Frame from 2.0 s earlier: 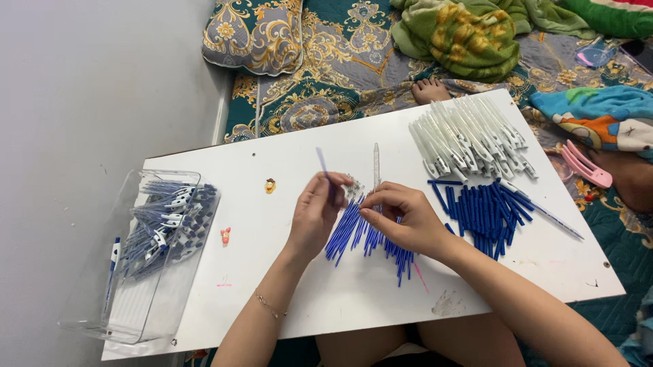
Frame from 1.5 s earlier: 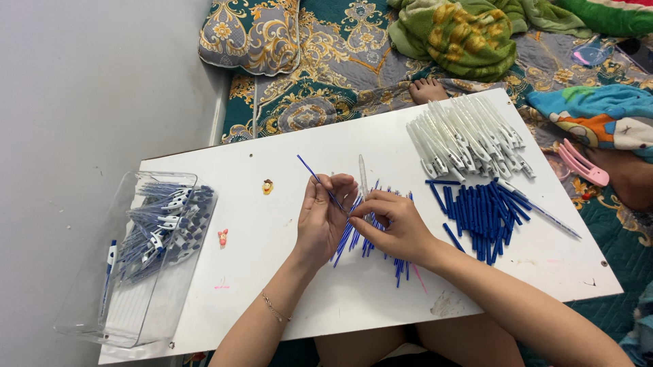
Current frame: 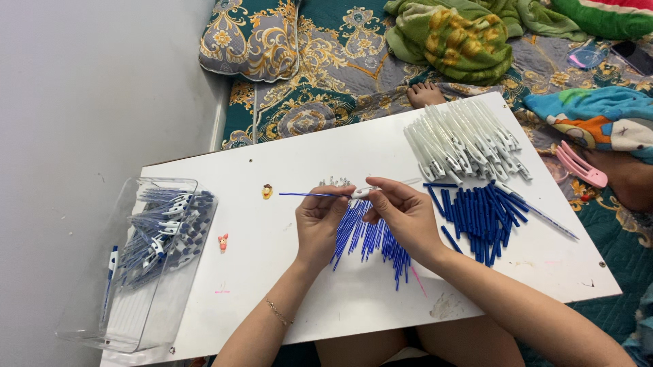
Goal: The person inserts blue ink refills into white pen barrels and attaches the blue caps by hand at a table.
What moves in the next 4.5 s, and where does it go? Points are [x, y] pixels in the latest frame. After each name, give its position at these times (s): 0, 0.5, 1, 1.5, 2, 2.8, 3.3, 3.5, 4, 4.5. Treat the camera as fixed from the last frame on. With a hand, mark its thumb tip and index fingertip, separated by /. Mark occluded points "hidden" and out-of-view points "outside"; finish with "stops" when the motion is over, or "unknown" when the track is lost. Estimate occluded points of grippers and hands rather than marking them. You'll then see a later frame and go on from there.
white pen barrel: [383, 189] [351, 205] [339, 201] [323, 202] [327, 204] [339, 210] stops
blue pen cap: hidden hidden hidden [395, 184] [377, 196] [392, 195] [385, 200] [384, 197] hidden hidden
left hand: [345, 196]/[344, 193] [343, 202]/[350, 188] [335, 204]/[354, 182] [350, 205]/[363, 199] [350, 201]/[357, 195] [359, 208]/[353, 195] stops
right hand: [370, 192]/[367, 178] [363, 210]/[345, 200] [436, 201]/[448, 207] [395, 185]/[388, 180] [382, 192]/[372, 190] [388, 197]/[384, 192] [377, 205]/[370, 195] [381, 201]/[379, 180] [376, 204]/[364, 189] [376, 204]/[363, 190]

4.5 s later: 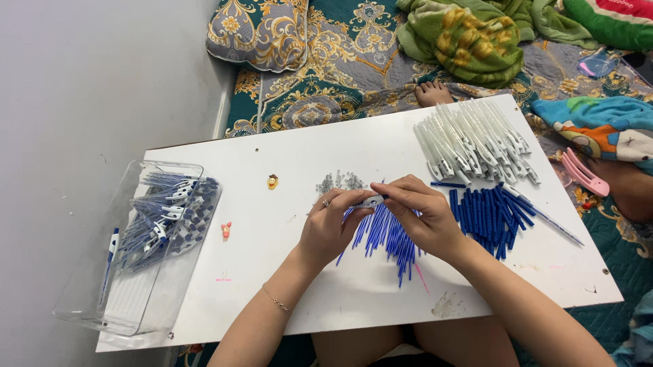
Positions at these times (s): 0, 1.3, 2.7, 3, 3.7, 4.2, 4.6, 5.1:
blue ink refill: hidden hidden [389, 191] [384, 190] [367, 185] [366, 183] [357, 172] [314, 161]
left hand: [371, 205]/[366, 190] [163, 212]/[177, 180] [317, 208]/[320, 204] [350, 206]/[353, 204] [356, 203]/[362, 195] [359, 204]/[366, 197] [365, 202]/[366, 193] [339, 180]/[340, 171]
right hand: [387, 198]/[375, 183] [381, 225]/[374, 222] [385, 194]/[384, 191] [386, 193]/[388, 186] [434, 172]/[441, 148] [448, 160]/[454, 158] [441, 157]/[446, 156] [431, 160]/[452, 141]

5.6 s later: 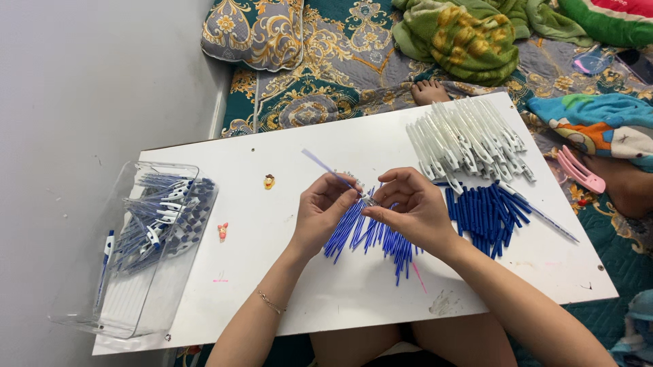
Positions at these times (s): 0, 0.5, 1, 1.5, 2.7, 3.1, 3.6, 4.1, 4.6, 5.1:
blue ink refill: [329, 170] [336, 167] [338, 147] hidden hidden hidden hidden hidden hidden hidden
white pen barrel: [371, 202] [382, 218] [350, 209] [349, 210] [348, 200] [348, 202] [345, 199] [337, 202] [334, 203] [332, 203]
left hand: [357, 191]/[356, 183] [367, 200]/[375, 195] [341, 192]/[353, 176] [343, 194]/[358, 184] [365, 199]/[372, 192] [367, 200]/[375, 191] [364, 197]/[365, 182] [363, 201]/[359, 187] stops
right hand: [368, 213]/[380, 181] [376, 203]/[382, 180] [451, 191]/[448, 192] [441, 193]/[438, 183] [396, 188]/[389, 190] [386, 194]/[382, 192] [391, 193]/[387, 173] [387, 193]/[380, 193] stops

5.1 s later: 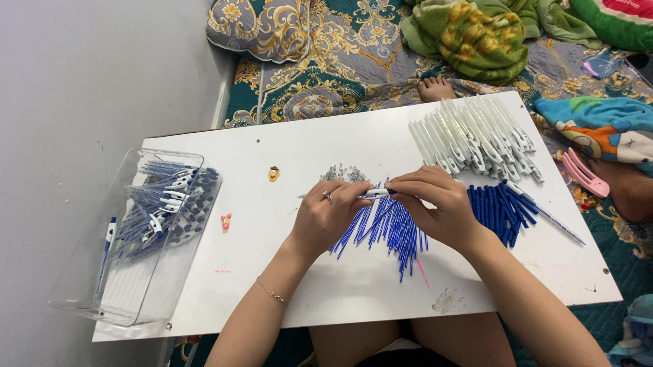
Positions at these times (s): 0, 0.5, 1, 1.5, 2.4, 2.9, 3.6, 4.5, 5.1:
white pen barrel: [343, 195] [116, 184] [146, 186] stops
blue ink refill: hidden hidden hidden hidden [387, 185] [388, 187] [359, 169] [322, 162] [341, 172]
white pen barrel: hidden hidden hidden hidden hidden hidden hidden [392, 201] [370, 196]
left hand: [373, 198]/[370, 182] [144, 205]/[165, 175] [282, 171]/[295, 168] [318, 199]/[320, 199] [339, 196]/[346, 194] [346, 200]/[354, 196] [359, 194]/[362, 189] [352, 180]/[348, 173] [372, 199]/[378, 189]
right hand: [392, 189]/[387, 188] [379, 219]/[366, 213] [369, 228]/[361, 225] [381, 199]/[372, 196] [396, 186]/[393, 179] [393, 189]/[392, 183] [435, 169]/[447, 155] [384, 200]/[380, 191] [376, 211]/[369, 187]

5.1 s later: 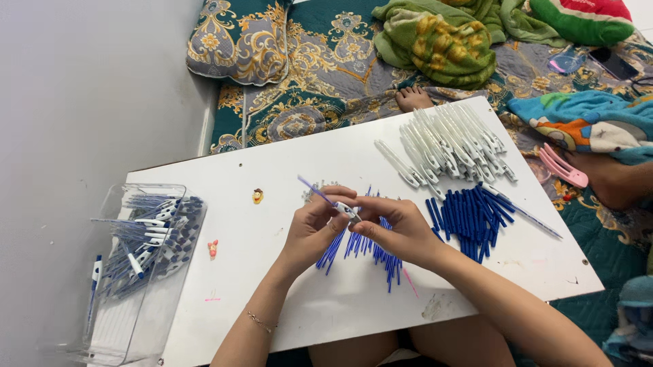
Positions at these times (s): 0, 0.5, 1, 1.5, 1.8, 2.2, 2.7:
white pen barrel: [348, 212] [323, 199] [343, 209] [344, 211] stops
blue pen cap: hidden hidden [392, 217] [375, 205] [374, 208] stops
left hand: [349, 215]/[355, 204] [321, 203]/[332, 180] [351, 212]/[358, 200] [352, 212]/[360, 199] [352, 213]/[361, 200] [353, 215]/[354, 199] [350, 218]/[350, 203]
right hand: [355, 226]/[346, 203] [434, 237]/[437, 233] [403, 219]/[393, 220] [382, 204]/[376, 204] [381, 204]/[376, 207] [375, 208]/[366, 208] [378, 206]/[372, 208]

